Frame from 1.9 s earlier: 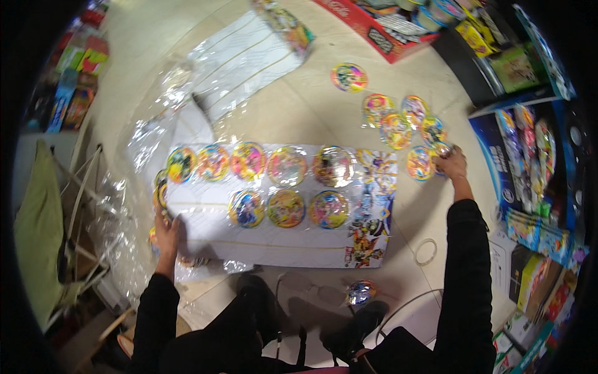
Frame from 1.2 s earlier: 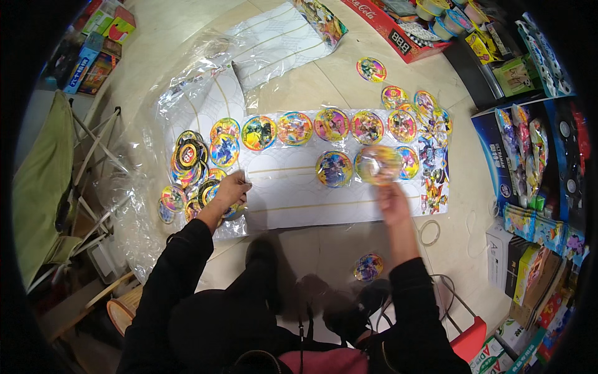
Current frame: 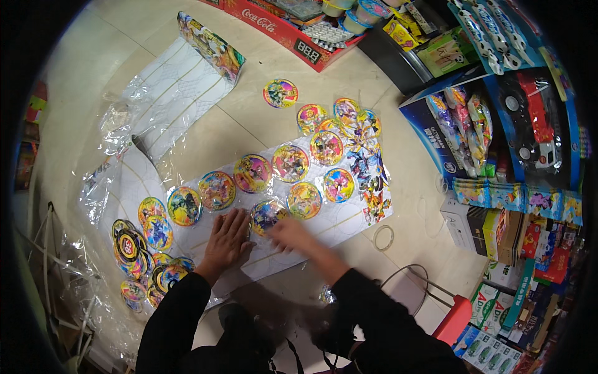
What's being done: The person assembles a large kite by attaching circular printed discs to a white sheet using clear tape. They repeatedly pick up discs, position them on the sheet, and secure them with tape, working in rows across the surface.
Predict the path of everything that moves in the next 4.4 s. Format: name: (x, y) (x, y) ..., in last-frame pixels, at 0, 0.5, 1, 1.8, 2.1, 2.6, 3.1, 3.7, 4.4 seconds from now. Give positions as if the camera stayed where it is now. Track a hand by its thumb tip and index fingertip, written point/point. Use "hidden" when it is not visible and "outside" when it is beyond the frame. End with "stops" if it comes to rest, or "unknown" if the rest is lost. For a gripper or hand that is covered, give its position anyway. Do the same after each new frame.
purple and yellow printed disc: (347, 110) (348, 109) (345, 112) (349, 113) (343, 109) (383, 101) (268, 257) (208, 252) (204, 251)
left hand: (249, 243)/(247, 216) (252, 246)/(250, 220) (251, 245)/(250, 220) (253, 245)/(255, 221) (250, 246)/(252, 221) (251, 240)/(252, 216) (220, 225)/(217, 202) (195, 252)/(195, 251) (194, 234)/(194, 230)
right hand: (267, 233)/(269, 237) (347, 123)/(356, 99) (343, 118)/(359, 100) (352, 123)/(359, 103) (357, 113)/(367, 104) (397, 110)/(393, 109) (279, 243)/(275, 236) (216, 227)/(217, 219) (242, 261)/(242, 257)

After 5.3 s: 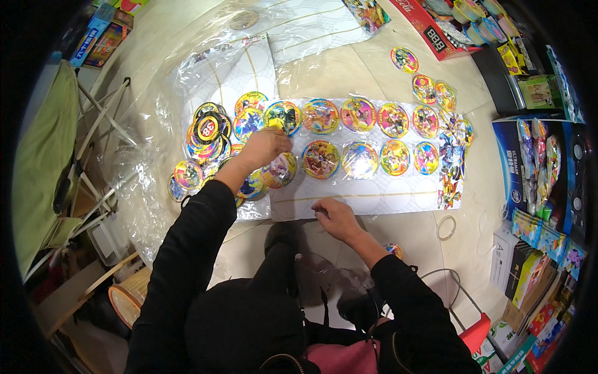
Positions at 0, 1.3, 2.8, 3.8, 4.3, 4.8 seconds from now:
white printed backing sheet: (366, 159) (366, 159) (366, 159) (367, 163) (371, 169) (374, 170)
purple and yellow printed disc: (278, 168) (284, 173) (280, 163) (287, 161) (292, 169) (298, 176)
left hand: (283, 149)/(286, 148) (285, 191)/(296, 158) (301, 211)/(313, 194) (274, 161)/(276, 155) (284, 168)/(282, 163) (289, 172)/(292, 167)
right hand: (318, 214)/(315, 208) (322, 197)/(319, 172) (326, 191)/(323, 165) (355, 190)/(357, 176) (319, 187)/(326, 165) (324, 180)/(325, 163)

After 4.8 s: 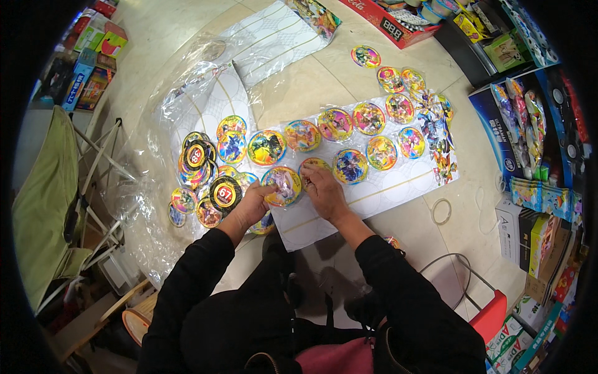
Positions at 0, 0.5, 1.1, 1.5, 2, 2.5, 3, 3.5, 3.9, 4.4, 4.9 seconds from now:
white printed backing sheet: (355, 168) (360, 171) (367, 158) (363, 157) (369, 155) (369, 155) (368, 158) (368, 150) (351, 138) (360, 138) (360, 138)
purple and yellow printed disc: (281, 186) (287, 193) (284, 134) stops
thin tape roll: (442, 211) (442, 211) (442, 211) (442, 211) (442, 211) (442, 211) (442, 211) (442, 211) (442, 211) (423, 201) (414, 208)
left hand: (273, 185)/(276, 179) (283, 195)/(283, 189) (282, 171)/(274, 146) (323, 187)/(327, 163) (322, 190)/(328, 165) (327, 182)/(335, 156) (272, 155)/(268, 148) (285, 168)/(265, 156) (241, 146)/(226, 131) (395, 194)/(405, 178) (402, 203)/(403, 199)
right hand: (305, 185)/(303, 169) (299, 217)/(297, 193) (373, 170)/(374, 155) (422, 103)/(427, 97) (447, 114)/(456, 103) (475, 134)/(473, 135) (460, 151)/(459, 147) (406, 197)/(405, 175) (415, 206)/(418, 194) (429, 204)/(430, 198) (411, 212)/(410, 200)

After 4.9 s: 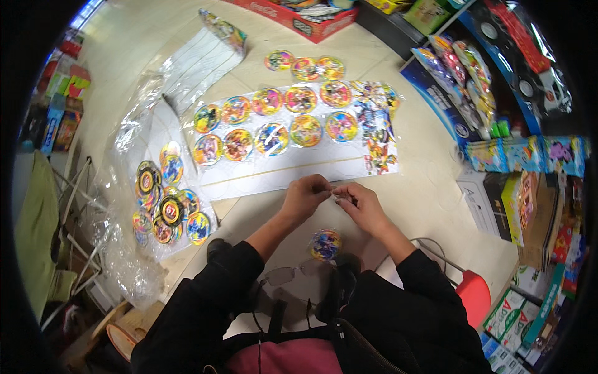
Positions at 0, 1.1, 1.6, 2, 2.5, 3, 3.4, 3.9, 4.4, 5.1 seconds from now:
thin tape roll: (337, 195) (366, 159) (367, 152) (367, 153) (366, 154) (360, 153) (359, 157) (347, 156) hidden hidden
left hand: (328, 194)/(328, 189) (208, 177)/(209, 172) (207, 180)/(204, 178) (208, 181)/(204, 179) (208, 183)/(203, 182) (236, 182)/(226, 168) (265, 190)/(254, 167) (342, 185)/(341, 159) (349, 191)/(349, 160) (349, 190)/(348, 162)
right hand: (339, 201)/(337, 189) (363, 160)/(362, 155) (365, 155)/(367, 146) (362, 155)/(364, 146) (361, 155)/(364, 146) (357, 154)/(360, 146) (357, 158)/(361, 150) (347, 159)/(351, 153) (365, 160)/(371, 162) (359, 166)/(363, 162)

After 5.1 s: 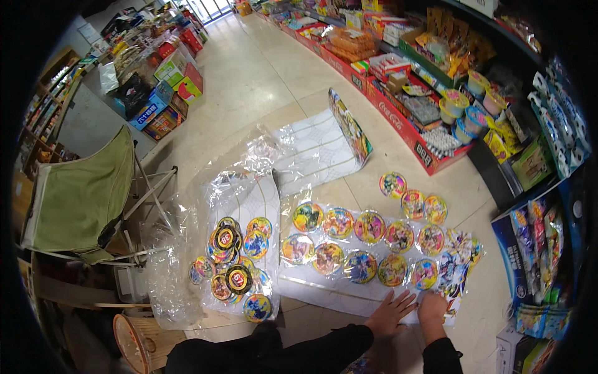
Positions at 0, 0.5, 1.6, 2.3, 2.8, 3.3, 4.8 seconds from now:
left hand: (405, 326)/(415, 302) (409, 327)/(417, 303) (391, 318)/(403, 296) (344, 312)/(355, 290) (311, 300)/(315, 277) (293, 282)/(286, 261) (242, 265)/(241, 249)
right hand: (422, 303)/(427, 300) (427, 300)/(431, 299) (393, 310)/(407, 301) (395, 306)/(414, 292) (385, 311)/(398, 296) (420, 310)/(431, 297) (332, 305)/(335, 300)

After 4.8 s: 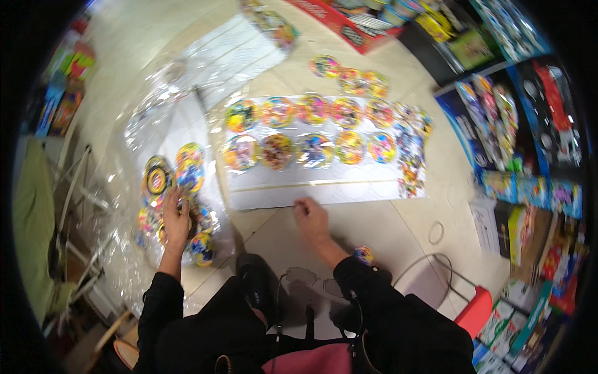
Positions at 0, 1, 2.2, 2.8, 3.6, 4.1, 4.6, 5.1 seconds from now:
left hand: (189, 203)/(182, 186) (374, 207)/(386, 185) unknown
right hand: (300, 206)/(301, 201) (393, 191)/(392, 180) (394, 183)/(396, 181) stops

